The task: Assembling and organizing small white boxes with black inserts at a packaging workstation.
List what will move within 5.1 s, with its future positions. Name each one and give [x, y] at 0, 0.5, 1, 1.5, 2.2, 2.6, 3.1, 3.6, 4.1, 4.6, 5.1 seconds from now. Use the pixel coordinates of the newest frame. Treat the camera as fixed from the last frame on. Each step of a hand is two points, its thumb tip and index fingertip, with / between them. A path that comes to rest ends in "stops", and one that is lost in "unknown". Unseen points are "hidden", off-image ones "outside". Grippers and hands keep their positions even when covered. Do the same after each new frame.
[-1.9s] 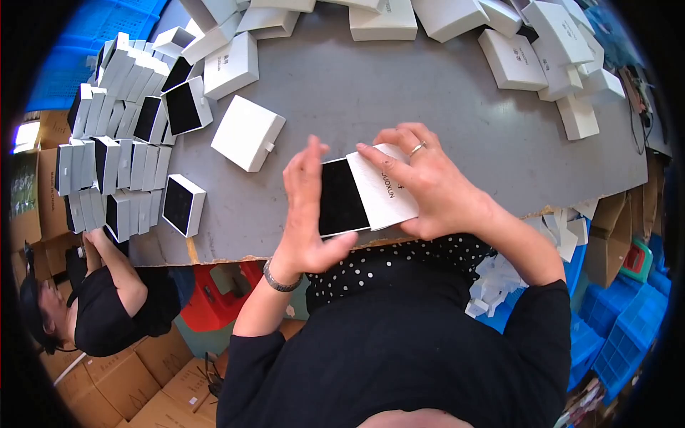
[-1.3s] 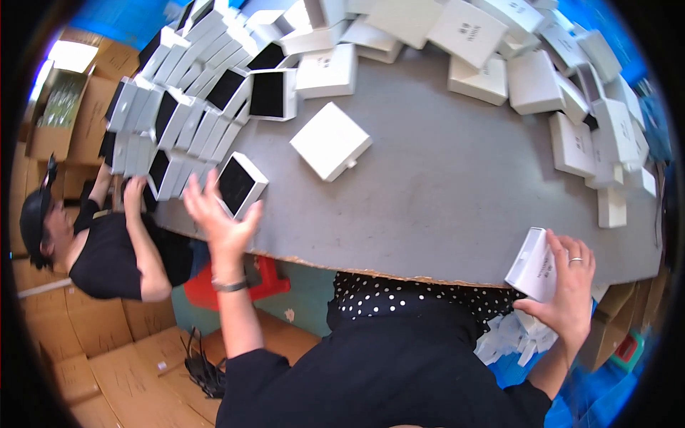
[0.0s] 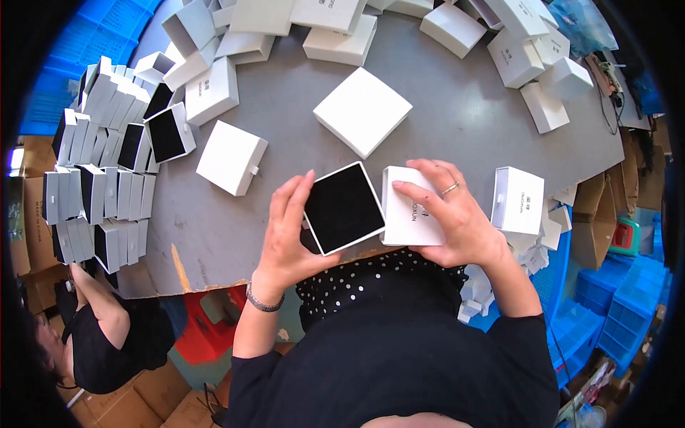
white tray with black insert: [342, 208] [345, 225] hidden hidden hidden hidden hidden hidden hidden hidden hidden
white printed box sleeve: [413, 205] [401, 213] [407, 211] hidden hidden hidden hidden hidden hidden hidden hidden
white printed box sleeve: [363, 111] [363, 111] [363, 111] [356, 110] [400, 151] [420, 167] [405, 183] [374, 201] [383, 205] [377, 211] [390, 219]
white tray with black insert: [231, 157] [231, 157] [231, 157] [275, 159] [236, 139] stops
white tray with black insert: [169, 133] [169, 133] [169, 133] [169, 133] [190, 186] [219, 227] [253, 224] [315, 218] [329, 221] [321, 220] hidden
left hand: [334, 240]/[308, 172] [333, 259]/[335, 188] [379, 225]/[335, 150] [281, 161]/[258, 125] [195, 206]/[186, 171] [248, 239]/[227, 223] [293, 238]/[259, 225] [318, 250]/[305, 192] [320, 255]/[331, 193] [336, 246]/[275, 144] [342, 205]/[300, 147]
right hand: [418, 239]/[397, 186] [417, 239]/[375, 200] [426, 241]/[395, 198] [388, 124]/[358, 104] [401, 182]/[383, 126] [429, 206]/[391, 183] [425, 215]/[381, 183] [400, 221]/[351, 188] [405, 228]/[357, 195] [398, 234]/[354, 202] [409, 250]/[372, 210]

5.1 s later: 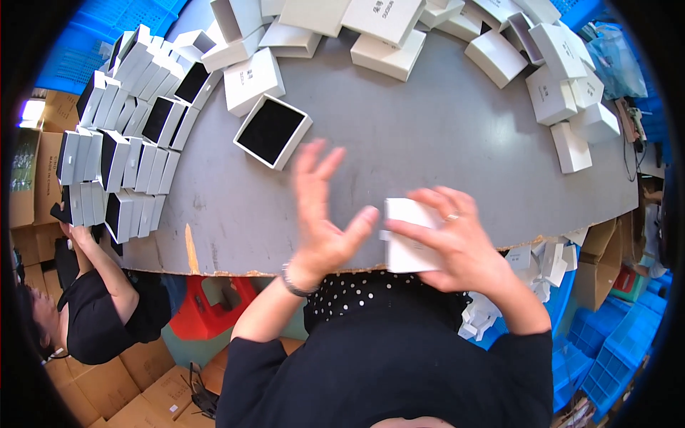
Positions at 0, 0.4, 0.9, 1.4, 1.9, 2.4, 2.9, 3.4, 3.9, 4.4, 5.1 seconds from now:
white tray with black insert: [273, 132] [293, 133] [317, 180] [306, 192] [305, 193] [319, 195] hidden hidden hidden hidden hidden
white printed box sleeve: [387, 56] [387, 56] [363, 113] [356, 111] [351, 156] [363, 179] [365, 207] hidden hidden hidden hidden
white printed box sleeve: [383, 18] [383, 18] [397, 72] [389, 46] stops
white printed box sleeve: [254, 81] [254, 81] [254, 81] [254, 81] [254, 81] [254, 81] [254, 81] [254, 81] [278, 139] [419, 176] [401, 195]
white tray with black insert: hidden [161, 118] [161, 118] [161, 118] [161, 118] [161, 118] [161, 118] [169, 118] [167, 127] [320, 171] [357, 204]
left hand: [370, 214]/[340, 151] [301, 166]/[262, 115] [326, 230]/[276, 160] [319, 227]/[280, 164] [315, 226]/[279, 161] [329, 233]/[302, 163] [346, 211]/[319, 131] [221, 132]/[215, 122] [190, 138]/[165, 103] [320, 221]/[288, 139] [319, 236]/[335, 159]
right hand: [425, 267]/[398, 224] [424, 87]/[433, 40] [392, 150]/[393, 114] [395, 215]/[363, 181] [386, 164]/[325, 121] [387, 205]/[351, 141] [390, 238]/[353, 174] [388, 146]/[366, 94] [306, 166]/[283, 123] [432, 207]/[429, 160] [400, 223]/[390, 178]

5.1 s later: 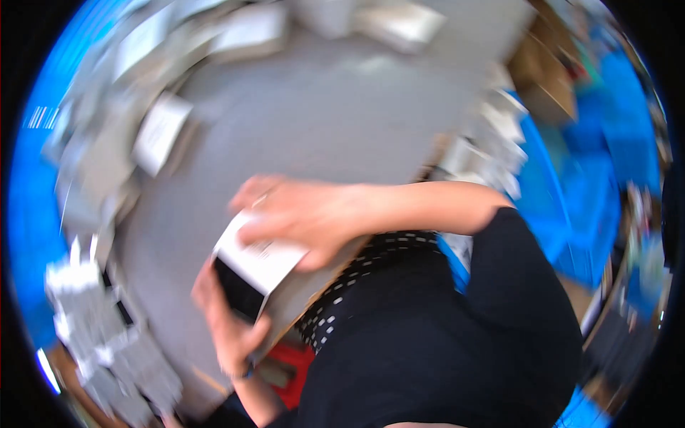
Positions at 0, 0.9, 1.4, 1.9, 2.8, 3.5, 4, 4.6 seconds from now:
white printed box sleeve: [260, 251] [286, 253] hidden hidden hidden hidden hidden hidden
left hand: [258, 314]/[210, 260] [226, 272]/[203, 200] [298, 208]/[266, 173] [305, 215]/[266, 179] [421, 125]/[433, 83] [424, 123]/[435, 83] [427, 118]/[442, 81] [422, 116]/[438, 80]
right hand: [294, 259]/[246, 243] [306, 264]/[274, 241] [429, 116]/[436, 101] [487, 182]/[487, 181] [476, 139]/[481, 142] [436, 140]/[440, 127] [475, 177]/[480, 178] [441, 184]/[446, 181]

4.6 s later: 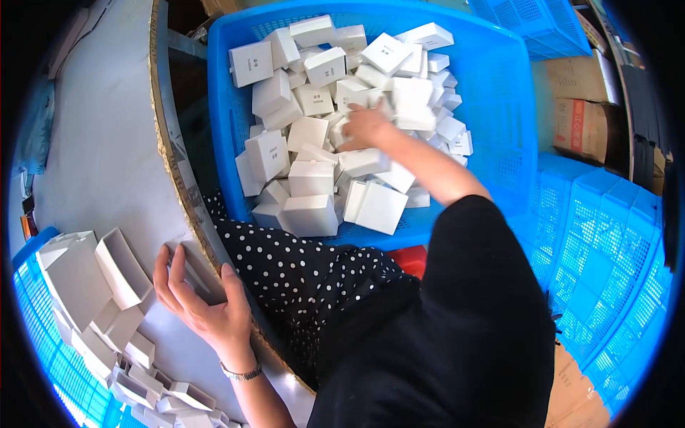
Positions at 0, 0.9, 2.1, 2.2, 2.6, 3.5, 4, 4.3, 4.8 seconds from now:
left hand: [219, 273]/[177, 249] [216, 275]/[172, 253] [219, 260]/[177, 237] [218, 258]/[176, 237] [217, 262]/[179, 240] [223, 260]/[183, 236] [229, 266]/[182, 242] [234, 272]/[186, 247] [237, 283]/[193, 258]
right hand: [343, 155]/[346, 140] [361, 91]/[364, 79] [400, 179]/[388, 157] [408, 169]/[397, 143] [283, 214]/[278, 207] [271, 173]/[248, 132] [428, 131]/[424, 114] [326, 71]/[308, 52] [328, 80]/[313, 38]

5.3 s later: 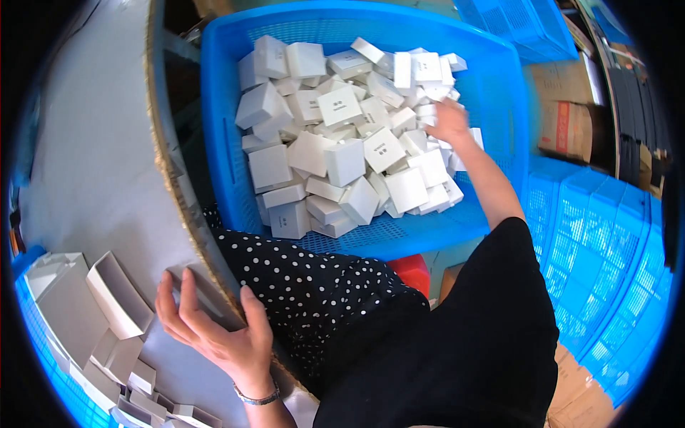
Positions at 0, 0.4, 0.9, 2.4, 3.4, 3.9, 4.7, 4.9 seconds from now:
white printed box sleeve: [197, 416] [197, 416] [197, 416] [205, 422] [257, 427] [262, 424] [277, 424] [279, 423]
white tray with black insert: hidden hidden hidden hidden [308, 423] [292, 407] stops
left hand: [236, 295]/[185, 271] [226, 291]/[180, 271] [233, 285]/[187, 262] outside [330, 414]/outside [318, 400]/[297, 414] [313, 398]/[293, 414] [318, 397]/[289, 414]
right hand: [420, 130]/[426, 106] [322, 142]/[323, 125] [442, 146]/[446, 140] [202, 391]/[197, 412] [257, 396]/[234, 413] [268, 386]/[246, 408] [294, 388]/[268, 411] [296, 387]/[271, 410]

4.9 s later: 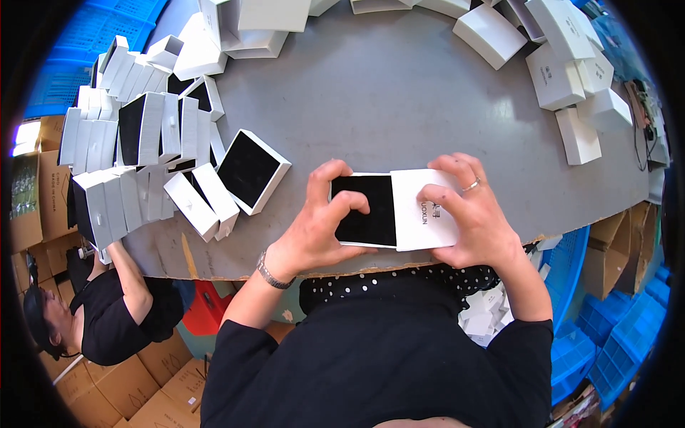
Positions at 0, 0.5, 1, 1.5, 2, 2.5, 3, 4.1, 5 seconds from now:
white printed box sleeve: [425, 209] [393, 228] hidden hidden hidden hidden hidden hidden hidden
white tray with black insert: [253, 171] [253, 171] [347, 160] [365, 177] [341, 195] [363, 213] hidden hidden hidden
white printed box sleeve: hidden hidden hidden [426, 86] [451, 137] [419, 191] [391, 214] hidden hidden
white tray with black insert: [192, 205] [192, 205] [192, 205] [192, 205] [192, 205] [192, 205] [192, 205] [343, 198] [355, 178]
white printed box sleeve: [489, 36] [489, 36] [489, 36] [489, 36] [489, 36] [489, 36] [489, 36] [503, 139] [472, 181]
left hand: [369, 245]/[364, 203] [398, 241]/[383, 164] [391, 204]/[391, 150] [368, 217]/[351, 153] [356, 239]/[344, 145] [359, 244]/[381, 160] [402, 249]/[365, 127] [353, 239]/[350, 179] [350, 221]/[342, 195]
right hand: [436, 234]/[422, 194] [426, 252]/[411, 211] [351, 58]/[329, 1] [468, 87]/[453, 91] [456, 172]/[437, 112] [430, 216]/[397, 165] [399, 240]/[367, 194] [520, 139]/[517, 113] [468, 218]/[463, 186]

